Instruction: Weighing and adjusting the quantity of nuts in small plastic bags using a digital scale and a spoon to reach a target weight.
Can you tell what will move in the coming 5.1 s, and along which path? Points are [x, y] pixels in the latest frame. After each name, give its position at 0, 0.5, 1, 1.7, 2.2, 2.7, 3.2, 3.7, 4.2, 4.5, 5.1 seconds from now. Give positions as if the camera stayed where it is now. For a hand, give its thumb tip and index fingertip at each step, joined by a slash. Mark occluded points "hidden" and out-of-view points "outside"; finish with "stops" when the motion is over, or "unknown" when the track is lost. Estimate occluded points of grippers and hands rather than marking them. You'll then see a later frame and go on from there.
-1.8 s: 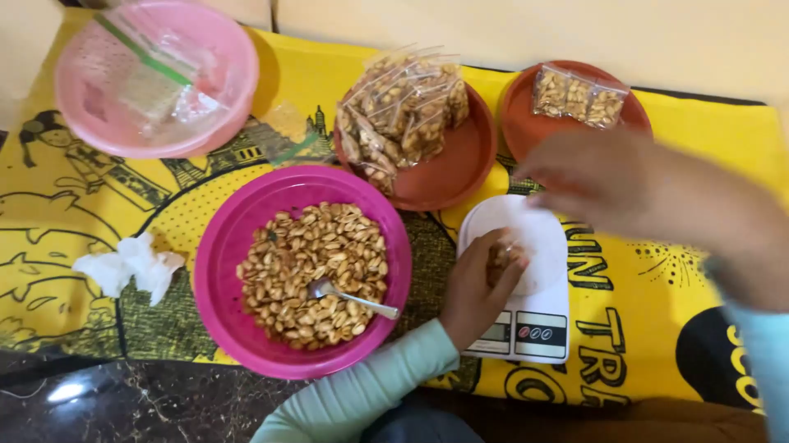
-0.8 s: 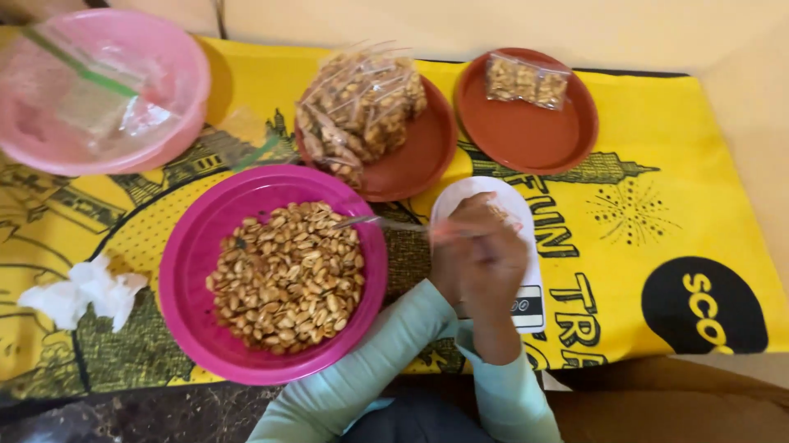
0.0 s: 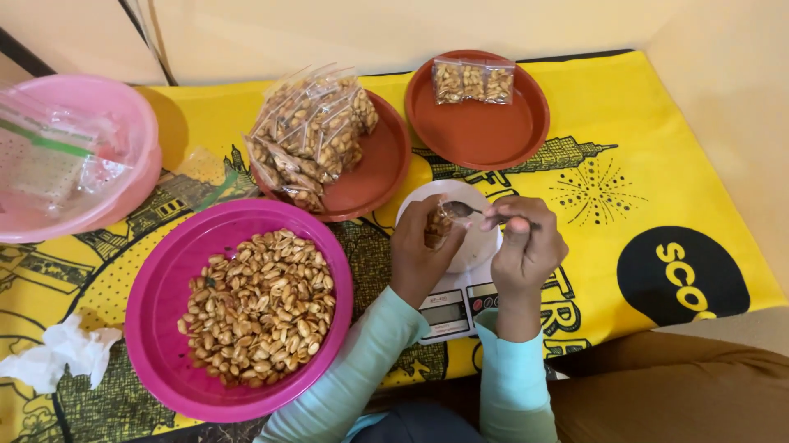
metal spoon: [483, 213] [506, 205] [508, 203] [527, 208] [321, 282] [488, 207] [540, 206] [511, 204] [497, 206] stops
small open plastic bag of peanuts: [440, 224] [452, 224] [457, 222] [454, 224] [450, 226] [451, 230] [440, 226] stops
left hand: [468, 225]/[442, 199] [473, 231]/[455, 199] [472, 231]/[460, 195] [467, 228]/[457, 200] [460, 227]/[451, 195] [472, 245]/[453, 214] [443, 252]/[425, 213] [438, 252]/[426, 210] [434, 251]/[427, 216] stops
right hand: [519, 216]/[500, 210] [561, 189]/[537, 188] [561, 184]/[540, 183] [592, 195]/[575, 194] [330, 275]/[322, 273] [531, 203]/[515, 212] [591, 187]/[569, 182] [554, 183]/[535, 182] [529, 184]/[513, 185] [533, 185]/[516, 185] [539, 191]/[525, 189]

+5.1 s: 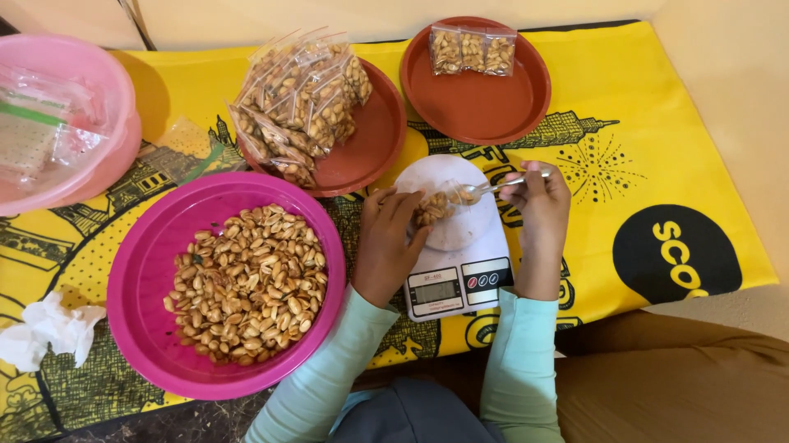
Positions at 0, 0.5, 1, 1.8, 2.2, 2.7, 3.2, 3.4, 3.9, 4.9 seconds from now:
metal spoon: [498, 186] [494, 188] [502, 185] [476, 182] [315, 244] [533, 180] [501, 178] [488, 182] [493, 189] [490, 190]
left hand: [428, 228]/[423, 194] [428, 227]/[422, 194] [429, 227]/[423, 192] [432, 220]/[415, 190] [403, 214]/[393, 181] [429, 231]/[418, 191] [430, 228]/[420, 192] stops
right hand: [539, 166]/[524, 165] [528, 165]/[514, 166] [542, 164]/[527, 166] [530, 166]/[514, 163] [335, 253]/[321, 256] [578, 164]/[558, 162] [539, 161]/[521, 164] [519, 163]/[503, 168] [527, 165]/[513, 166] [525, 170]/[513, 170]

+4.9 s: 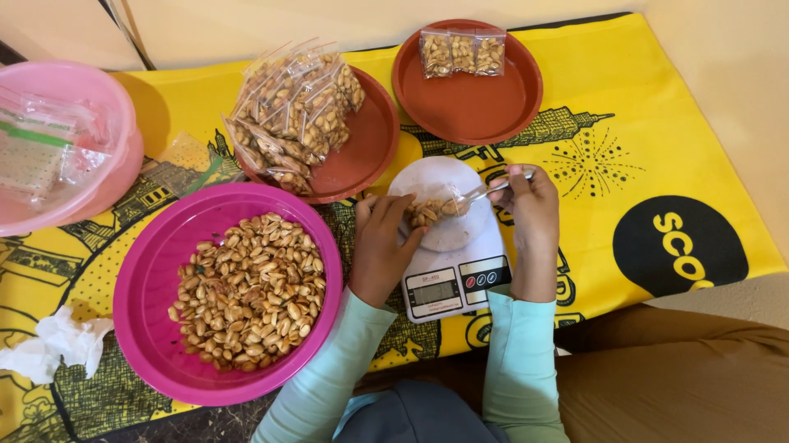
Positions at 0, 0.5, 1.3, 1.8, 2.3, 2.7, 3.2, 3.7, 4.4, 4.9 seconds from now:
metal spoon: [487, 191] [498, 189] [515, 181] [308, 266] [501, 172] [512, 177] [501, 178] [484, 184] [497, 184] [517, 181]
left hand: [424, 227]/[415, 195] [424, 226]/[414, 196] [426, 213]/[406, 190] [364, 228]/[371, 187] [431, 223]/[409, 194] stops
right hand: [521, 169]/[509, 169] [535, 171]/[525, 170] [564, 163]/[556, 156] [327, 264]/[314, 261] [543, 167]/[525, 165] [552, 159]/[533, 160] [543, 160]/[523, 162] [522, 162]/[503, 169] [538, 164]/[523, 166] [560, 166]/[546, 165]

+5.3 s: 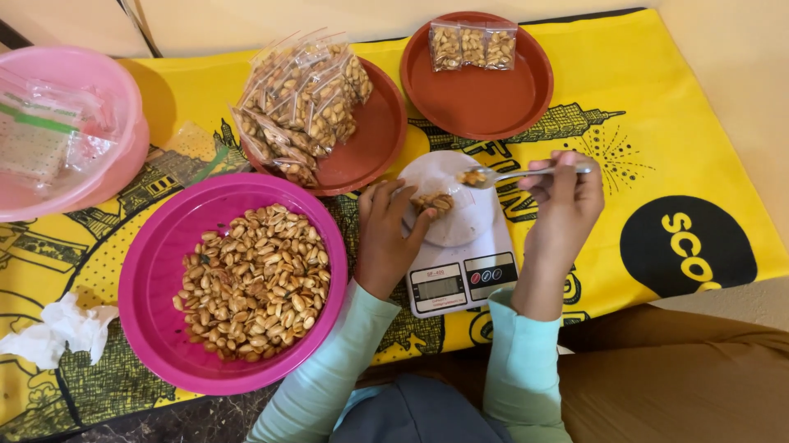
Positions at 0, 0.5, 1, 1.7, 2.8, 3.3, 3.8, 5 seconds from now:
metal spoon: [520, 174] [326, 261] [518, 171] [519, 174] [495, 184] [501, 184] [495, 184] [449, 196]
left hand: [434, 208]/[417, 189] [374, 224]/[384, 179] [439, 220]/[417, 192] [435, 222]/[420, 195] [434, 220]/[419, 194] [434, 219]/[419, 195] [434, 220]/[420, 196] [436, 217]/[414, 193]
right hand: [573, 158]/[556, 156] [345, 251]/[330, 249] [562, 165]/[546, 162] [563, 159]/[546, 157] [533, 163]/[519, 164] [542, 167]/[531, 166] [533, 164]/[521, 166] [501, 173]/[489, 170]

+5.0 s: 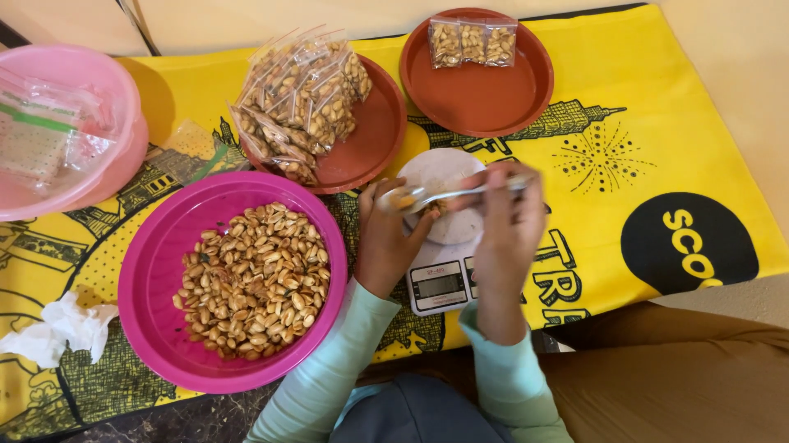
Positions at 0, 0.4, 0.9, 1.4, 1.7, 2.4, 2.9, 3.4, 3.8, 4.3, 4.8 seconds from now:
metal spoon: [450, 193] [306, 264] [529, 168] [524, 171] [503, 177] [492, 180] [503, 181] [532, 176] [533, 174] [364, 239] [441, 190]
right hand: [503, 171]/[491, 168] [329, 263]/[311, 257] [577, 155]/[558, 153] [569, 155]/[549, 154] [547, 156]/[529, 157] [531, 160]/[515, 162] [543, 163]/[530, 162] [577, 163]/[566, 159] [583, 159]/[568, 156] [401, 219]/[389, 217] [475, 186]/[458, 187]

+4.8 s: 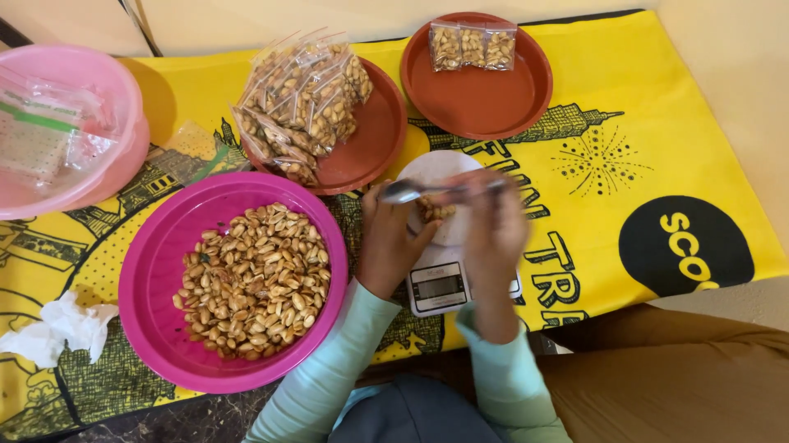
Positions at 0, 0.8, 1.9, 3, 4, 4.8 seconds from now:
metal spoon: [441, 191] [525, 175] [500, 180] [508, 180] [536, 172] [341, 249]
left hand: [440, 224]/[421, 194] [438, 221]/[422, 191] [438, 222]/[424, 195] [437, 222]/[423, 196] [441, 217]/[421, 190] [415, 228]/[407, 185]
right hand: [475, 186]/[458, 188] [568, 155]/[549, 157] [542, 155]/[523, 158] [551, 161]/[537, 162] [588, 158]/[573, 156] [369, 232]/[358, 232]

